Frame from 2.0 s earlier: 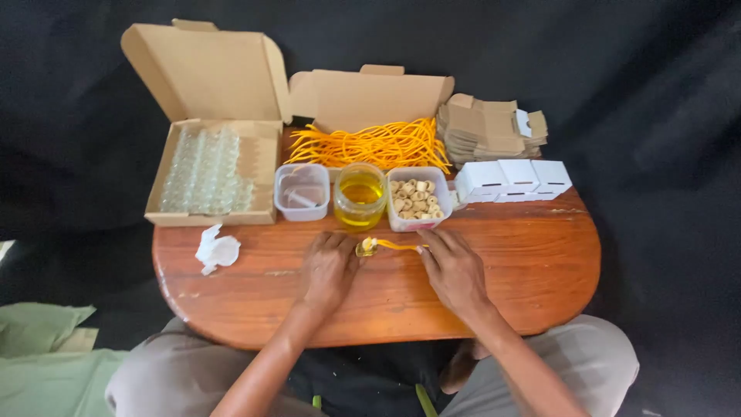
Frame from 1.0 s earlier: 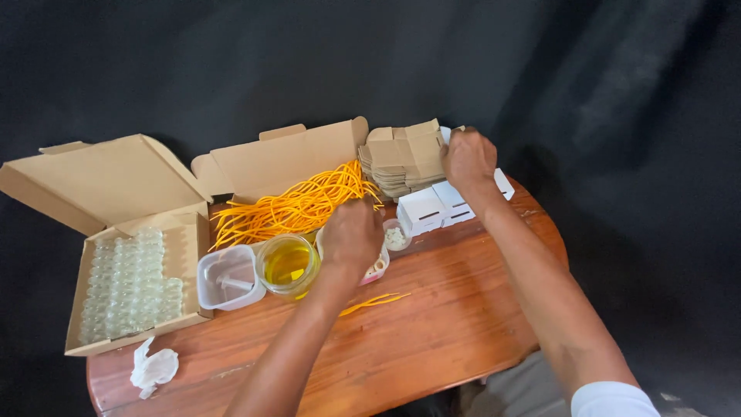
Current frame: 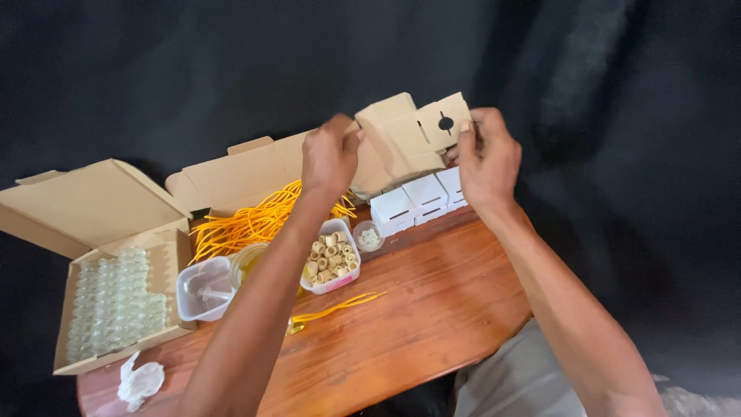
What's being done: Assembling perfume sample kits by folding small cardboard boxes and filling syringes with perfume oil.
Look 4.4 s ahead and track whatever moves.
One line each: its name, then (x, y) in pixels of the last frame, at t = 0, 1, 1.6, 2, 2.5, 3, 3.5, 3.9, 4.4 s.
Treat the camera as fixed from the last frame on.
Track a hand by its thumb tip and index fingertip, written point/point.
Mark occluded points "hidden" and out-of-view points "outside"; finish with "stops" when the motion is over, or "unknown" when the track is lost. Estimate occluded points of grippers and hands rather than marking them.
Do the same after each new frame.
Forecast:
small foldable cardboard box: (399, 139) outside (321, 379) (320, 378) (325, 377) (319, 375) (319, 377) (316, 377) (325, 376)
left hand: (362, 134)/(355, 134) (289, 388)/(289, 388) (293, 399)/(280, 371) (296, 404)/(273, 362) (274, 402)/(275, 374) (277, 394)/(278, 368) (272, 405)/(272, 367) (310, 406)/(304, 357) (312, 405)/(305, 357)
right hand: (465, 127)/(461, 118) (311, 396)/(304, 376) (305, 414)/(297, 367) (307, 416)/(295, 367) outside/(300, 376) (322, 411)/(295, 394) outside/(294, 395) (330, 401)/(311, 367) (361, 385)/(352, 351)

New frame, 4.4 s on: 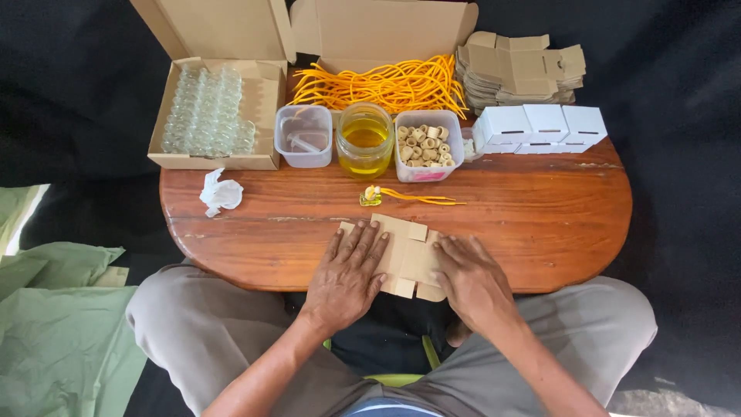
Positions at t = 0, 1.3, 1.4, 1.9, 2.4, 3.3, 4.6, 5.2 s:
small foldable cardboard box: (403, 256) (394, 252) (393, 251) (401, 251) (393, 250) (386, 257) (394, 260) (364, 260)
left hand: (385, 275)/(388, 234) (392, 273)/(393, 231) (390, 271)/(390, 229) (369, 273)/(371, 234) (382, 265)/(385, 226) (361, 298)/(366, 310) (354, 240)/(346, 235) (329, 215)/(323, 210)
right hand: (434, 275)/(432, 244) (403, 276)/(397, 231) (400, 275)/(398, 229) (438, 274)/(435, 234) (402, 270)/(401, 226) (407, 241)/(405, 217) (415, 233)/(414, 217) (381, 236)/(386, 220)

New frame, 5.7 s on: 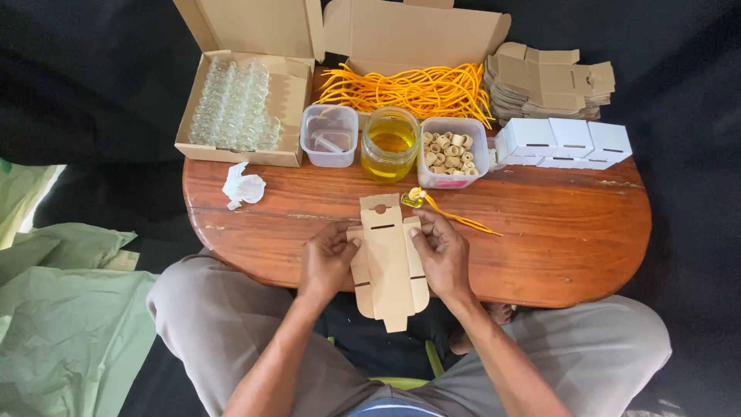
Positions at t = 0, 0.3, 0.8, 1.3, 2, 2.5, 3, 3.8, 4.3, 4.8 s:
small perfume bottle with orange cord: (413, 198) (413, 198) (413, 198) (406, 198) (469, 193) stops
small foldable cardboard box: (388, 263) (388, 264) (356, 251) (364, 249) (394, 251) (401, 245) (400, 247) (398, 257) (396, 265) (396, 266)
left hand: (357, 246)/(354, 225) (360, 240)/(364, 230) (327, 225)/(337, 215) (330, 225)/(339, 215) (365, 222)/(374, 211) (369, 219)/(376, 207) (368, 218)/(381, 208) (378, 227)/(382, 211) (386, 230)/(382, 208) (387, 231)/(384, 212)
right hand: (415, 232)/(413, 215) (416, 234)/(412, 226) (391, 222)/(385, 209) (406, 205)/(407, 186) (469, 205)/(486, 181) (424, 220)/(428, 204) (425, 212)/(418, 205) (417, 217)/(413, 214) (422, 218)/(420, 216) (422, 218)/(421, 216)

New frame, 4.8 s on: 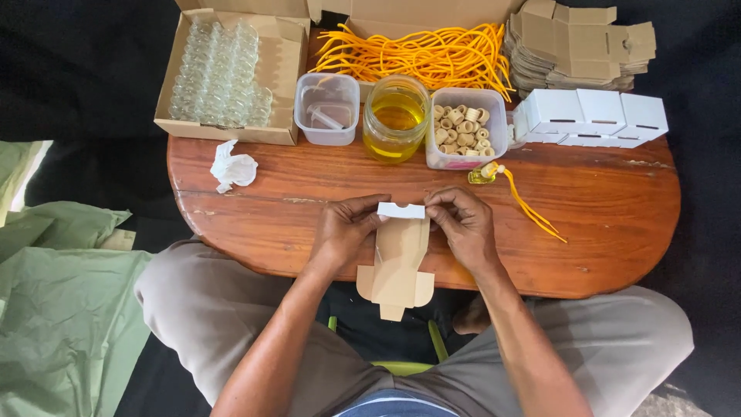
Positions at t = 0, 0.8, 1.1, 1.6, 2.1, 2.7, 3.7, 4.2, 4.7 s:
small foldable cardboard box: (398, 258) (402, 259) (403, 259) (403, 259) (405, 261) (410, 256) (411, 218) (426, 191) (428, 198)
left hand: (389, 220)/(386, 198) (389, 224)/(390, 199) (388, 225)/(390, 197) (388, 226)/(388, 195) (394, 226)/(393, 201) (388, 217)/(389, 206) (403, 199)/(398, 181) (388, 190)/(389, 172) (392, 201)/(395, 178)
right hand: (428, 206)/(427, 204) (423, 220)/(419, 202) (424, 217)/(418, 198) (422, 219)/(416, 198) (427, 218)/(418, 205) (435, 208)/(432, 199) (411, 240)/(408, 159) (422, 216)/(435, 171) (420, 232)/(442, 182)

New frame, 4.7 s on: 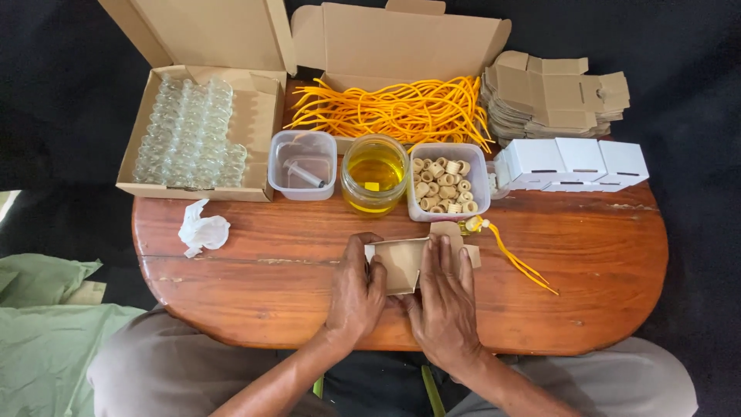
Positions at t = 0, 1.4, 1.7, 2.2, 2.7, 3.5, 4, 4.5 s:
small perfume bottle with orange cord: (471, 226) (471, 226) (471, 226) (476, 224) (405, 282) stops
small foldable cardboard box: (413, 262) (424, 277) (425, 282) (427, 288) (413, 296) (421, 290) (416, 290) (414, 287)
left hand: (375, 265)/(378, 240) (376, 260)/(386, 248) (378, 264)/(390, 251) (385, 270)/(396, 254) (389, 263)/(406, 252) (394, 264)/(396, 251) (396, 268)/(397, 251) (390, 260)/(399, 252)
right hand: (406, 297)/(428, 246) (491, 236)/(490, 235) (496, 231)/(504, 215) (479, 228)/(488, 215) (417, 284)/(413, 268) (460, 302)/(453, 263) (446, 299)/(413, 269) (430, 305)/(410, 289)

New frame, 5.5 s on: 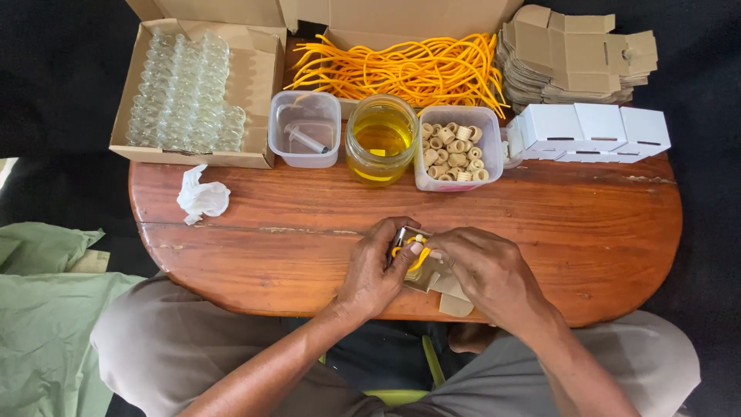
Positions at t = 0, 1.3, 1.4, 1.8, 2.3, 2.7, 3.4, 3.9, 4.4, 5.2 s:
small perfume bottle with orange cord: (413, 255) (418, 255) (417, 255) (418, 256) (416, 257) (409, 249) (406, 248) (405, 245) stops
small foldable cardboard box: (431, 270) (432, 263) (431, 263) (437, 264) (426, 263) (432, 254) (420, 252) (423, 248) (417, 249) (437, 249)
left hand: (418, 247)/(416, 227) (409, 240)/(414, 224) (407, 239)/(413, 224) (411, 243)/(416, 226) (406, 238)/(412, 223) (396, 230)/(404, 215) (392, 229)/(397, 217) (389, 226)/(394, 214) (396, 228)/(401, 214) (392, 228)/(394, 211)
right hand: (443, 251)/(428, 252) (449, 233)/(441, 222) (445, 234)/(438, 220) (453, 226)/(435, 215) (433, 243)/(433, 248) (450, 247)/(446, 229) (430, 263)/(417, 236) (446, 259)/(429, 241) (415, 276)/(404, 266) (484, 253)/(480, 241)

